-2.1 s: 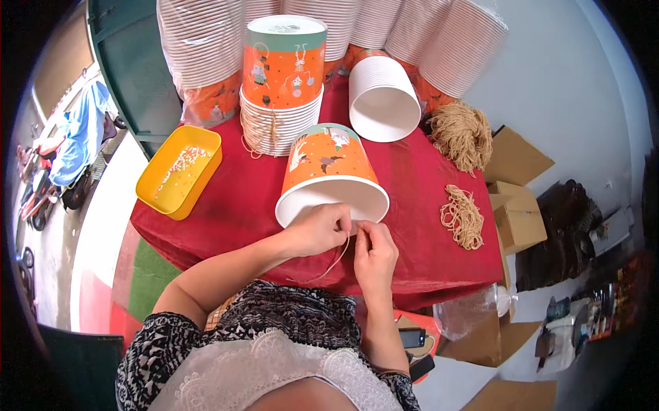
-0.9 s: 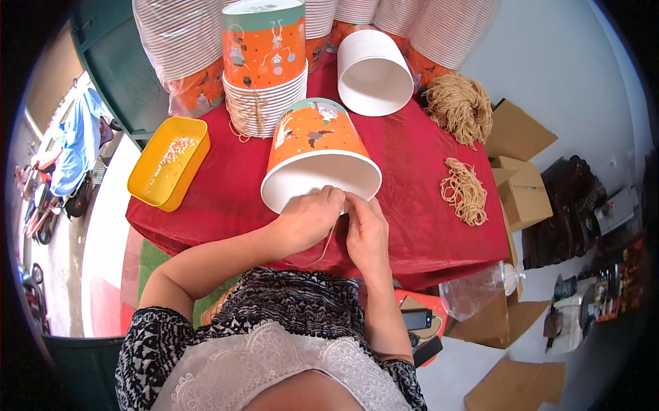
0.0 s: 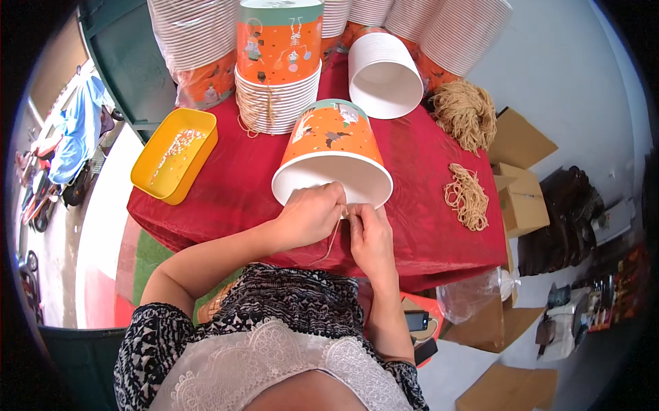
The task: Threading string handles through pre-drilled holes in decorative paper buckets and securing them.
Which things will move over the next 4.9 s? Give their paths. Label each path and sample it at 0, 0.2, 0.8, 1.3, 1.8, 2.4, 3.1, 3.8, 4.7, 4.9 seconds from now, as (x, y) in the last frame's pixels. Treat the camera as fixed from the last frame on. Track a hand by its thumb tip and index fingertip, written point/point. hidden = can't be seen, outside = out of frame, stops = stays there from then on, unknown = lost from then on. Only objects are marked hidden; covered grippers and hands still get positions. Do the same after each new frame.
left hand: (337, 207)/(335, 202) (337, 203)/(334, 200) (334, 198)/(331, 195) (338, 197)/(335, 194) (335, 198)/(333, 196) (341, 200)/(338, 199) (338, 196)/(335, 200) (351, 206)/(345, 205) (351, 207)/(352, 208) (352, 205)/(352, 206)
right hand: (353, 214)/(354, 211) (353, 220)/(353, 214) (384, 202)/(381, 193) (374, 154)/(406, 98) (390, 209)/(394, 197) (370, 201)/(372, 205) (363, 220)/(366, 225) (363, 221)/(361, 217) (378, 206)/(377, 213) (353, 222)/(365, 227)

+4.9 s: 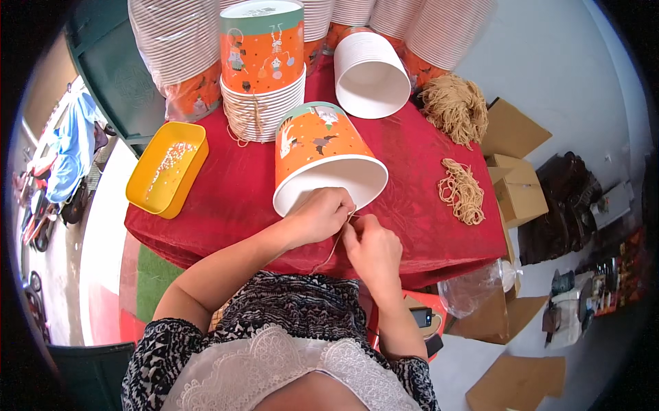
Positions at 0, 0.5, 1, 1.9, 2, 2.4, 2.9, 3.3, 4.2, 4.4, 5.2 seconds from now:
piece of tan twine: (336, 244) (363, 239) (359, 252) (351, 259) (346, 261) (346, 262) (344, 263) (343, 264) (341, 264) (343, 265) (350, 260)
left hand: (346, 209)/(346, 209) (345, 211)/(346, 212) (343, 211)/(345, 209) (345, 210)/(342, 208) (345, 209)/(342, 208) (344, 206)/(343, 207) (341, 203)/(348, 204) (337, 210)/(339, 204) (335, 210)/(334, 209) (335, 210)/(335, 209) (336, 218)/(335, 213)
right hand: (348, 225)/(361, 229) (385, 219)/(388, 217) (368, 221)/(368, 217) (365, 215)/(370, 209) (357, 212)/(365, 205) (352, 215)/(358, 208) (352, 209)/(353, 207) (351, 208)/(352, 208) (347, 216)/(348, 211) (349, 214)/(349, 209) (349, 208)/(346, 211)

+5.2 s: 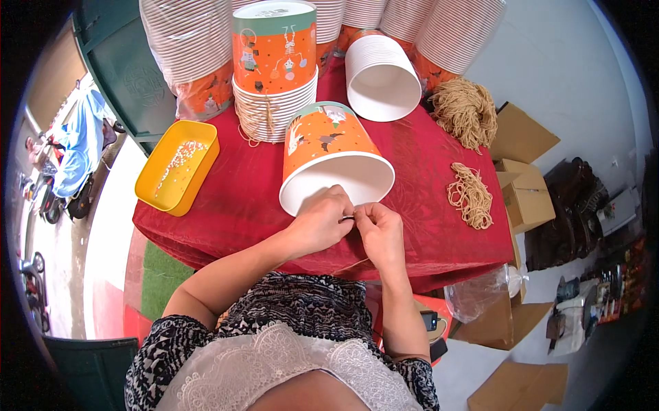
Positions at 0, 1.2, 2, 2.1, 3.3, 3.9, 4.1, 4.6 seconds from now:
orange decorated paper bucket: (334, 156) (325, 159) (335, 159) (335, 159) (343, 146) (341, 133) (343, 143) (337, 159)
piece of tan twine: (358, 262) (379, 241) (391, 245) (392, 245) (372, 255) (349, 203) (335, 185) (353, 190)
left hand: (345, 219)/(344, 215) (337, 209)/(330, 209) (349, 214)/(341, 213) (348, 214)/(340, 212) (318, 201)/(325, 140) (281, 146)/(280, 102) (287, 162)/(281, 121) (290, 177)/(277, 140)
right hand: (359, 209)/(355, 213) (397, 249)/(395, 230) outside outside/(534, 410) (396, 158)/(401, 141) (400, 182)/(402, 156) (374, 197)/(362, 183) (357, 204)/(346, 233)

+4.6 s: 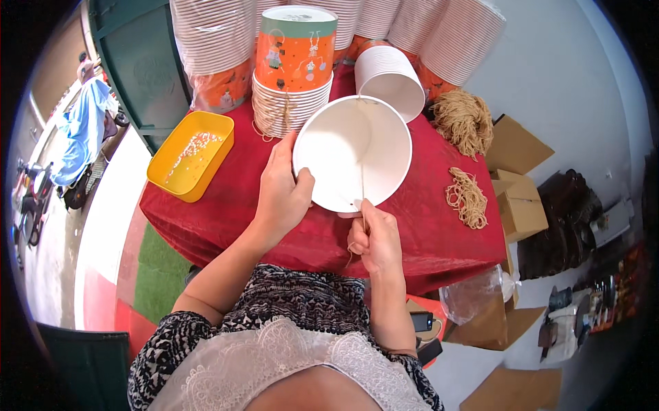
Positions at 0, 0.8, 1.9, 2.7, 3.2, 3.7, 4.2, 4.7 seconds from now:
orange decorated paper bucket: (352, 154) (352, 154) (342, 141) (342, 141) (342, 141) (342, 141) (340, 145) (342, 147)
piece of tan twine: (362, 185) (391, 185) (402, 173) (382, 182) (387, 165) (367, 174) (366, 177) (373, 178)
left hand: (305, 169)/(294, 135) (317, 177)/(329, 176) (363, 209)/(359, 201) (378, 182)/(369, 174) (352, 163)/(362, 148) (339, 164)/(337, 158) (338, 182)/(347, 177) (349, 195)/(346, 195)
right hand: (366, 198)/(355, 224) (423, 237)/(393, 244) (421, 197)/(418, 183) (381, 190)/(383, 188) (420, 179)/(422, 178) (362, 217)/(369, 211) (361, 213)/(365, 207) (356, 203)/(364, 196)

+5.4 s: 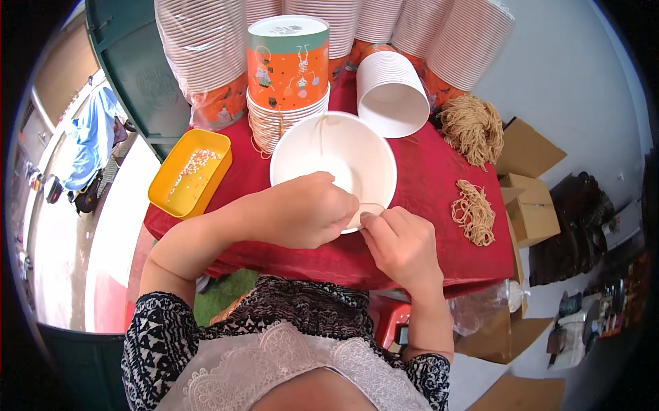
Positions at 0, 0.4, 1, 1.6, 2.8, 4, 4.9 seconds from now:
orange decorated paper bucket: (334, 173) (343, 173) (336, 186) (345, 188) (349, 187) (348, 182) (343, 182)
piece of tan twine: (367, 203) (342, 191) (311, 206) (328, 208) (340, 211) (311, 242) (297, 250)
left hand: (336, 227)/(332, 226) (340, 237)/(341, 229) (342, 239)/(340, 237) (357, 235)/(352, 237) (359, 245)/(356, 239) (358, 231)/(355, 232) (350, 234)/(350, 233)
right hand: (364, 228)/(368, 223) (362, 224)/(365, 232) (367, 242)/(369, 231) (367, 245)/(367, 230) (323, 286)/(317, 273) (368, 239)/(369, 238) (350, 297)/(356, 294)

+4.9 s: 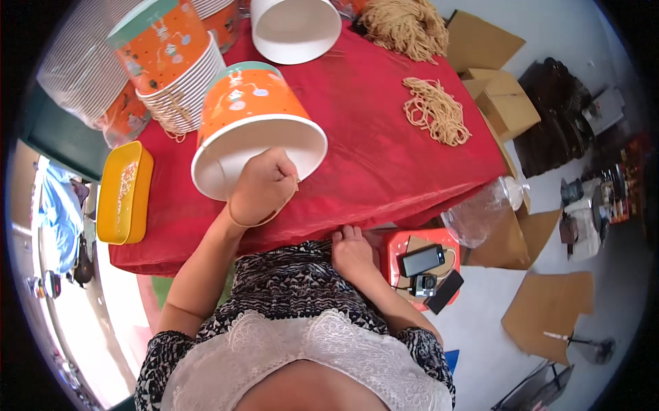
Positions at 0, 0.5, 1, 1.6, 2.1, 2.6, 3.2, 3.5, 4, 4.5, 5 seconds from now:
orange decorated paper bucket: (256, 128) (255, 128) (256, 128) (255, 129) (255, 129) (255, 128) (262, 126) (269, 121) stops
piece of tan twine: (242, 223) (229, 215) (226, 213) (225, 210) (224, 210) (223, 211) (238, 212) (242, 207) (246, 197) (248, 204) (260, 211)
left hand: (292, 181)/(291, 180) (289, 175)/(287, 176) (289, 173)/(285, 173) (290, 172)/(284, 173) (288, 170)/(284, 173) (287, 170)/(284, 173) (294, 175)/(293, 180) (298, 173)/(296, 178) (301, 179)/(301, 181) (302, 180)/(302, 182) (301, 175)/(300, 169)
right hand: (332, 246)/(339, 240) (313, 231)/(322, 213) (299, 211)/(308, 190) (293, 220)/(299, 201) (294, 219)/(299, 200) (296, 217)/(302, 197) (316, 268)/(326, 267) (327, 198)/(329, 188) (314, 185)/(314, 175) stops

